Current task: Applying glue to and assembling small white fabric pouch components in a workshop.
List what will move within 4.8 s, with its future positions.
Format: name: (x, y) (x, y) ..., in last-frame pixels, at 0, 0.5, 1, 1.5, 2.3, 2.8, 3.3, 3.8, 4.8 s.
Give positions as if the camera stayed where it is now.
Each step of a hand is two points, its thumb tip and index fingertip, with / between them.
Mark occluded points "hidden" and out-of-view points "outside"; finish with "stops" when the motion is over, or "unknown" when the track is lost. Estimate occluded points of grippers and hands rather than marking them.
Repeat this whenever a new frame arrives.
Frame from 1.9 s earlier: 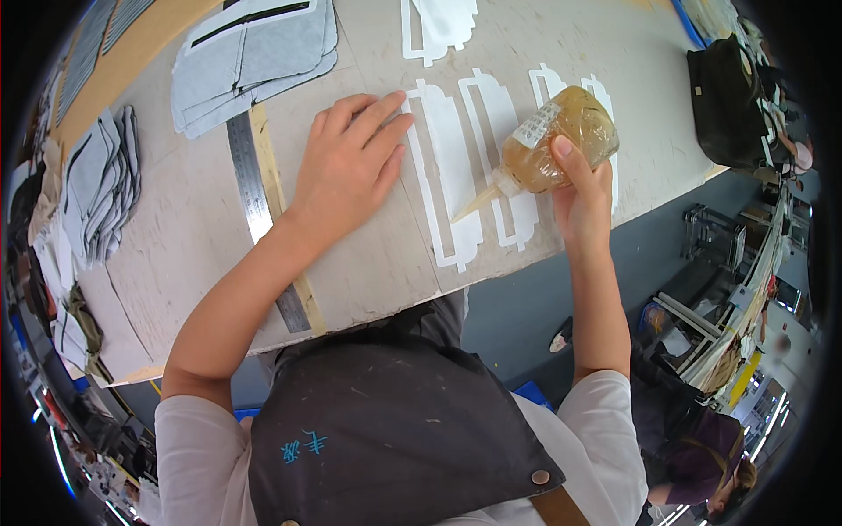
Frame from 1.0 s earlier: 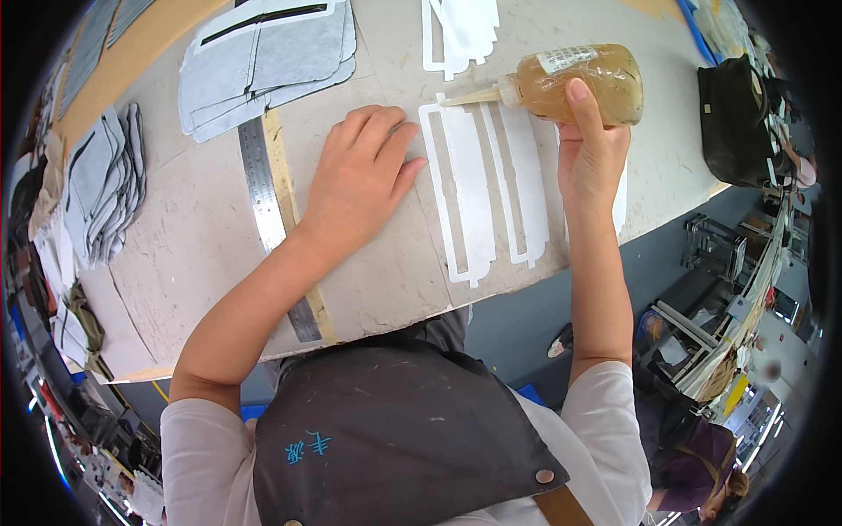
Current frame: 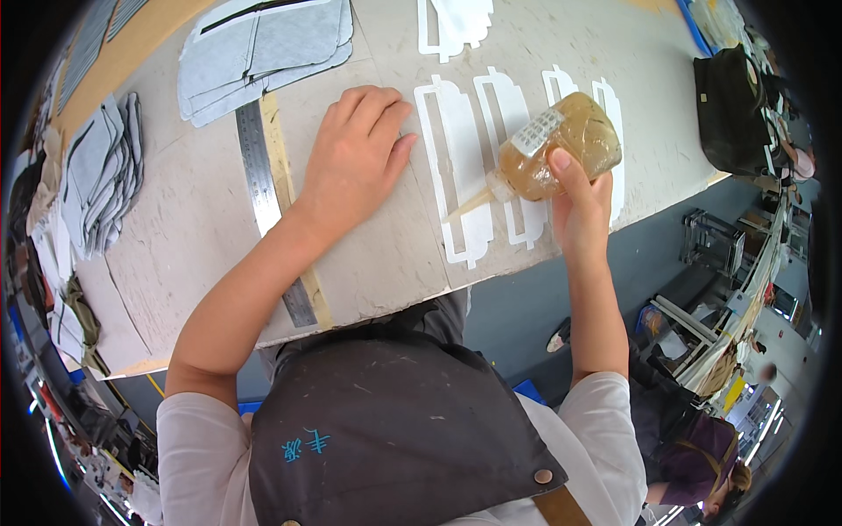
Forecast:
amber glue squeeze bottle: (558, 147) (575, 191) (607, 101) (593, 90) (626, 101) (604, 52) (614, 126) (612, 181) (595, 71)
right hand: (553, 151)/(552, 119) (565, 199)/(567, 169) (618, 101)/(609, 79) (599, 86)/(594, 70) (640, 100)/(625, 80) (609, 47)/(601, 35) (617, 120)/(609, 99) (619, 174)/(607, 151) (599, 62)/(589, 54)

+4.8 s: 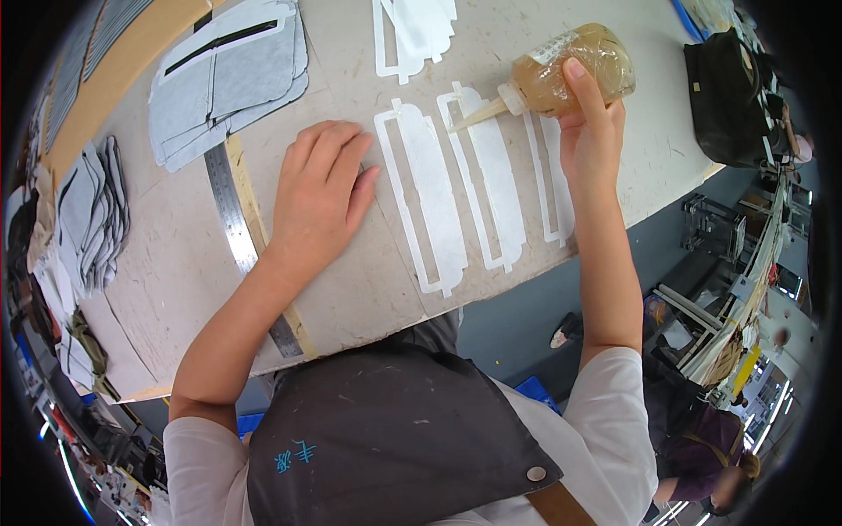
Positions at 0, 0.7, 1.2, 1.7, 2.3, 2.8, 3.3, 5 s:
amber glue squeeze bottle: (571, 71) (587, 177) (581, 188) (605, 70) (616, 143) (645, 137) (629, 62) (651, 109)
left hand: (365, 174)/(366, 140) (359, 165)/(359, 134) (356, 163)/(357, 133) (361, 172)/(362, 139) (357, 166)/(360, 134) (350, 168)/(353, 137) (346, 182)/(355, 147) (345, 172)/(352, 138)
right hand: (574, 61)/(565, 52) (586, 176)/(579, 147) (595, 183)/(585, 151) (612, 66)/(605, 51) (620, 139)/(613, 113) (658, 134)/(638, 114) (635, 55)/(625, 43) (665, 109)/(654, 91)

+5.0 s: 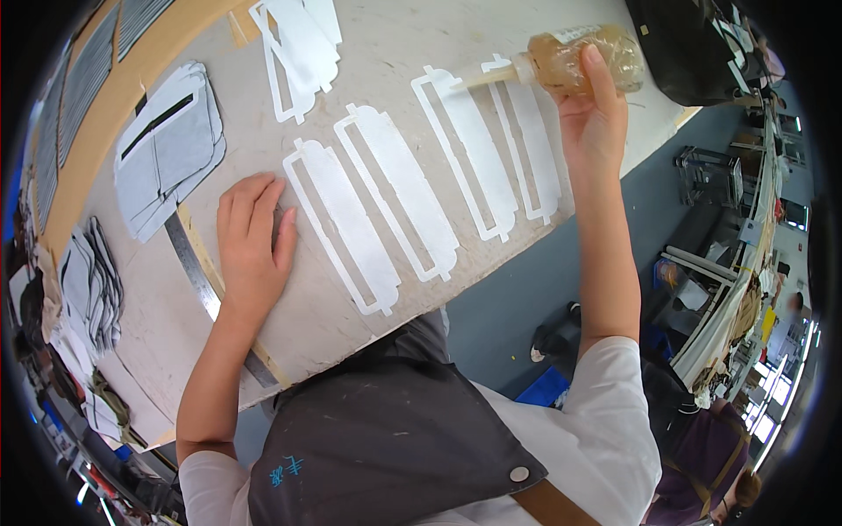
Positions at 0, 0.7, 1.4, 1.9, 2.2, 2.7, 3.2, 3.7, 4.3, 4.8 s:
amber glue squeeze bottle: (583, 62) (545, 43) (575, 130) (596, 155) (591, 106) (572, 45) (595, 103) (615, 116) (597, 32) (609, 76)
right hand: (596, 57)/(583, 42) (544, 33)/(536, 23) (574, 124)/(563, 102) (594, 155)/(585, 128) (598, 101)/(583, 79) (573, 33)/(567, 24) (598, 92)/(590, 78) (617, 108)/(600, 92) (596, 20)/(591, 13) (611, 63)/(600, 57)

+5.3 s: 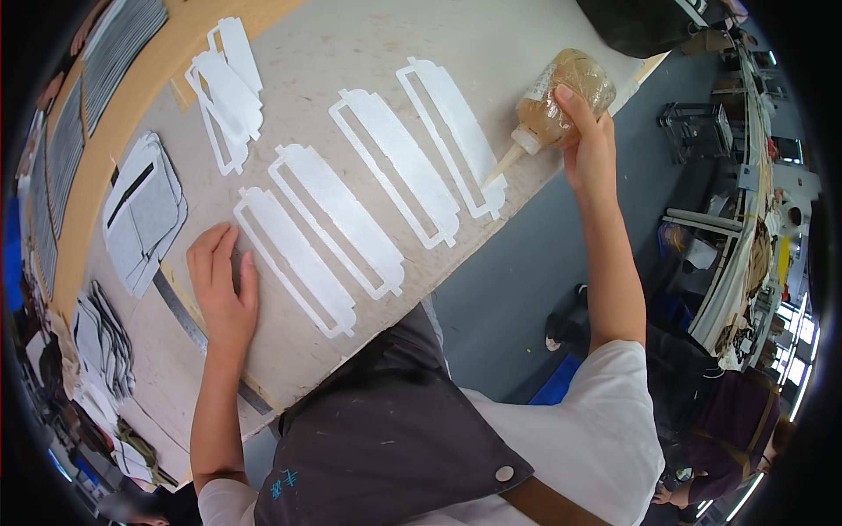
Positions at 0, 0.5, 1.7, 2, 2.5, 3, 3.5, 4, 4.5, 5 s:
amber glue squeeze bottle: (564, 100) (585, 96) (531, 51) (551, 90) (581, 128) (581, 65) (548, 18) (577, 71) (592, 110) (552, 65)
right hand: (562, 88)/(551, 77) (596, 84)/(577, 70) (532, 41)/(523, 34) (552, 79)/(541, 68) (579, 117)/(575, 102) (590, 56)/(576, 43) (549, 8)/(547, 2) (576, 58)/(568, 50) (593, 91)/(579, 88) (569, 46)/(584, 30)

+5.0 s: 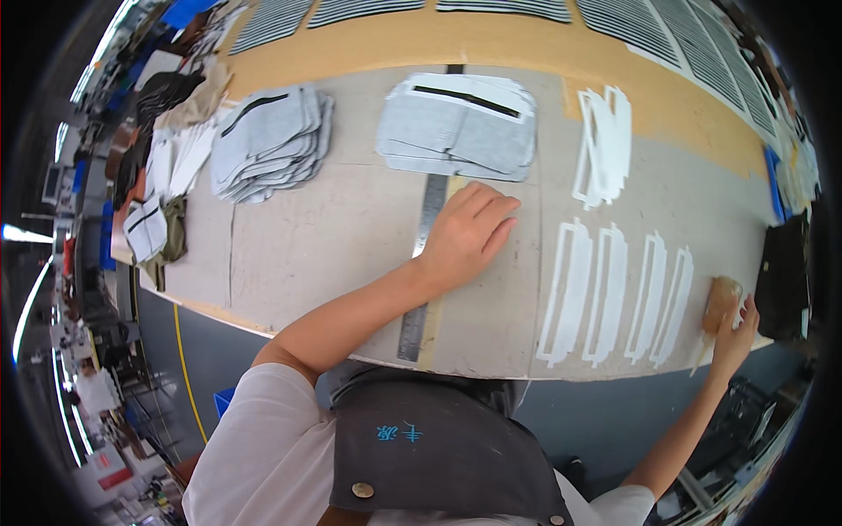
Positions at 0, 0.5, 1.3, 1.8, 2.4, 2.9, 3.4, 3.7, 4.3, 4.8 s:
gray fabric pouch panel with black slit: (259, 131) (259, 131) (259, 129) (374, 251) (423, 269) (436, 283) (428, 291) stops
left hand: (506, 225)/(512, 207) (300, 140)/(292, 127) (291, 138)/(287, 134) (392, 304)/(398, 275) (372, 231)/(362, 248) (388, 239)/(379, 244) (371, 254)/(358, 259) (376, 265)/(360, 265) (374, 255)/(367, 239) (404, 305)/(398, 240)
right hand: (735, 301)/(748, 296) (607, 261)/(603, 251) (519, 260)/(514, 252) (461, 211)/(441, 209) (510, 255)/(509, 273) (529, 259)/(535, 253) (427, 311)/(439, 260) (451, 310)/(453, 264) unknown

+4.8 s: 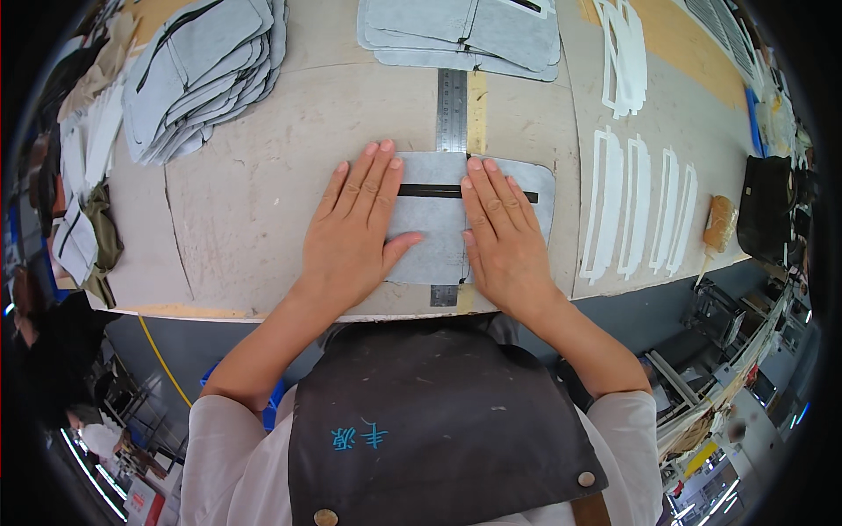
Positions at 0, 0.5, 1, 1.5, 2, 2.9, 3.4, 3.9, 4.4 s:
white slotted fabric strip: (606, 205) (606, 205) (606, 205) (606, 205) (609, 195) (503, 174) (464, 182) stops
left hand: (411, 237)/(396, 159) (470, 253)/(469, 171) (472, 272)/(478, 179) (565, 278)/(590, 258) (573, 261)/(583, 254) (377, 165)/(367, 169) (368, 171)/(357, 178) (378, 174)/(363, 172) (381, 173)/(365, 172)
right hand: (468, 235)/(466, 181) (468, 234)/(471, 179) (504, 234)/(540, 176) (618, 289)/(587, 272) (615, 279)/(587, 262) (569, 179)/(574, 176) (548, 189)/(548, 188) (557, 185)/(555, 186) (555, 180)/(555, 182)

